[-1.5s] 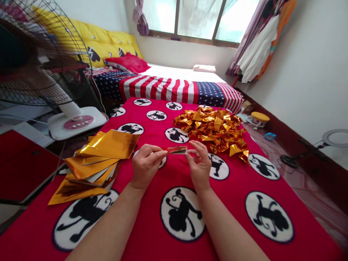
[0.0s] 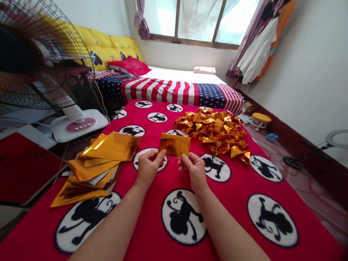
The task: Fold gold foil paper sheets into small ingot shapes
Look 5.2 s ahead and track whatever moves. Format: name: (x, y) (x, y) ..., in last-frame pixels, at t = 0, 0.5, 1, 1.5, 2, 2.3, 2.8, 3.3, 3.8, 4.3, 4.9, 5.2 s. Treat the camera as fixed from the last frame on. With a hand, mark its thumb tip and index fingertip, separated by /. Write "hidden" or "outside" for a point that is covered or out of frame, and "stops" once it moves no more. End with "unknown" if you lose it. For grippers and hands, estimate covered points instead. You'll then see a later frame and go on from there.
gold foil paper sheet: (175, 145) (175, 146) (174, 146) (174, 147) (171, 157) (172, 157) (174, 157) (171, 153) (170, 159) (169, 157) (174, 157) (172, 158)
left hand: (165, 152)/(165, 160) (166, 152)/(166, 161) (165, 151)/(166, 161) (164, 151)/(164, 162) (164, 162)/(160, 167) (164, 161)/(169, 153) (163, 164)/(176, 156) (167, 164)/(175, 157) (163, 163)/(174, 154) (162, 164)/(167, 152) stops
right hand: (184, 154)/(182, 161) (185, 153)/(183, 160) (185, 153)/(183, 160) (185, 153)/(183, 162) (183, 162)/(185, 166) (183, 162)/(185, 167) (183, 162)/(185, 166) (160, 154)/(169, 141) (162, 160)/(173, 145) (166, 162)/(174, 147) (160, 166)/(165, 149) (172, 174)/(182, 156)

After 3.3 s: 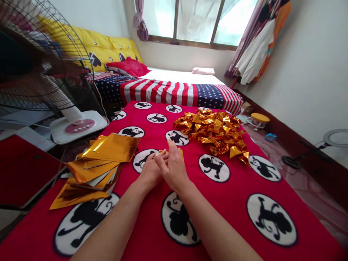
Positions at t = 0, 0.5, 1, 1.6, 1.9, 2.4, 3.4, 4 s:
gold foil paper sheet: (171, 154) (170, 160) (169, 159) (174, 158) (172, 159) (171, 161) (175, 158) (175, 163)
left hand: (167, 165)/(175, 158) (163, 165)/(174, 155) (162, 165)/(167, 153) (164, 165)/(168, 154) (164, 164)/(168, 153) (163, 161)/(163, 148) (169, 157)/(166, 156) (168, 157)/(168, 154)
right hand: (160, 155)/(169, 142) (162, 161)/(173, 146) (166, 163)/(174, 148) (160, 167)/(165, 150) (172, 175)/(182, 157) (184, 169)/(189, 153) (187, 161)/(191, 153) (193, 160)/(189, 154)

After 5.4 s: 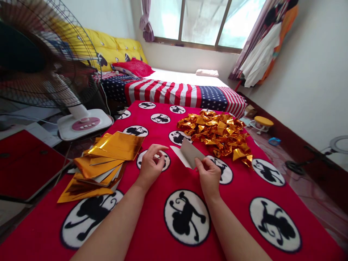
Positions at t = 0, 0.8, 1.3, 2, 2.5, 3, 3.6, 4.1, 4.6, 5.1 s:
gold foil paper sheet: (187, 154) (185, 167) (182, 166) (180, 164) (179, 161) (175, 162) stops
left hand: (164, 156)/(168, 148) (168, 170)/(180, 174) (168, 173)/(182, 171) (168, 173)/(176, 171) (169, 169)/(167, 175) (169, 170)/(167, 174) (166, 175)/(164, 177) (165, 171)/(163, 176) stops
right hand: (197, 159)/(200, 170) (197, 158)/(200, 157) (199, 169)/(193, 162) (193, 174)/(184, 174) (189, 172)/(193, 178) (189, 170)/(188, 173) (188, 172)/(189, 174) (190, 171)/(192, 176) stops

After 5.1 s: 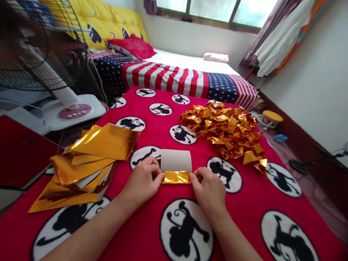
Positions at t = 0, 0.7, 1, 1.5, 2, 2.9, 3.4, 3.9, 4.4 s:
left hand: (163, 173)/(159, 181) (163, 172)/(159, 180) (163, 173)/(159, 180) (163, 173)/(159, 180) (161, 173)/(161, 168) (168, 174)/(177, 173) (170, 183)/(183, 183) (173, 187)/(178, 186) (171, 183)/(182, 184)
right hand: (194, 173)/(195, 182) (193, 174)/(195, 181) (194, 175)/(195, 181) (193, 174)/(194, 181) (193, 174)/(195, 178) (192, 174)/(194, 178) (193, 174)/(195, 178) (144, 218)/(171, 173) (190, 165)/(195, 154)

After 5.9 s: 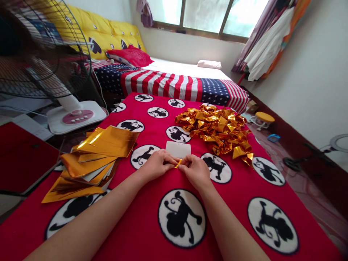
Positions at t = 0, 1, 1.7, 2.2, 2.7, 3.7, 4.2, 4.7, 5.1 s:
left hand: (176, 166)/(181, 165) (170, 164)/(179, 164) (167, 166)/(178, 150) (197, 179)/(203, 159) (188, 188)/(185, 158) (178, 176)/(176, 156) (183, 182)/(183, 159) (171, 168)/(172, 146) (164, 164)/(169, 165)
right hand: (180, 166)/(182, 166) (195, 168)/(191, 166) (165, 181)/(182, 160) (175, 180)/(181, 159) (177, 180)/(186, 159) (173, 183)/(186, 160) (177, 180)/(185, 160) (188, 173)/(194, 153) (193, 173)/(189, 173)

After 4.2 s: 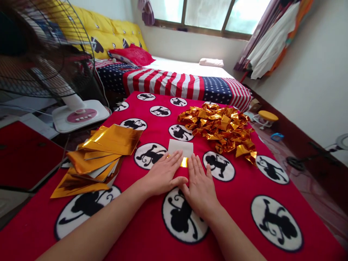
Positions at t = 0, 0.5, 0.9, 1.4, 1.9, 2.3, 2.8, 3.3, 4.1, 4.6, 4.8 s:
gold foil paper sheet: (181, 153) (181, 153) (181, 153) (179, 158) (175, 165) (179, 159) (183, 157) (183, 159) (184, 158) (173, 145) (173, 158)
left hand: (187, 180)/(186, 158) (174, 166)/(175, 144) (167, 162)/(173, 163) (165, 162)/(167, 168) (165, 158)/(159, 161) (168, 159)/(161, 161) (170, 160)/(169, 161) (169, 163)/(170, 163) (172, 162)/(174, 145) (167, 152)/(169, 147) (166, 145)/(168, 145)
right hand: (180, 178)/(189, 159) (191, 171)/(197, 152) (197, 171)/(192, 171) (195, 172)/(190, 163) (198, 171)/(190, 163) (202, 161)/(207, 152) (193, 164)/(194, 157) (196, 164)/(196, 157) (197, 163)/(198, 156) (200, 161)/(195, 155) (206, 159)/(200, 152)

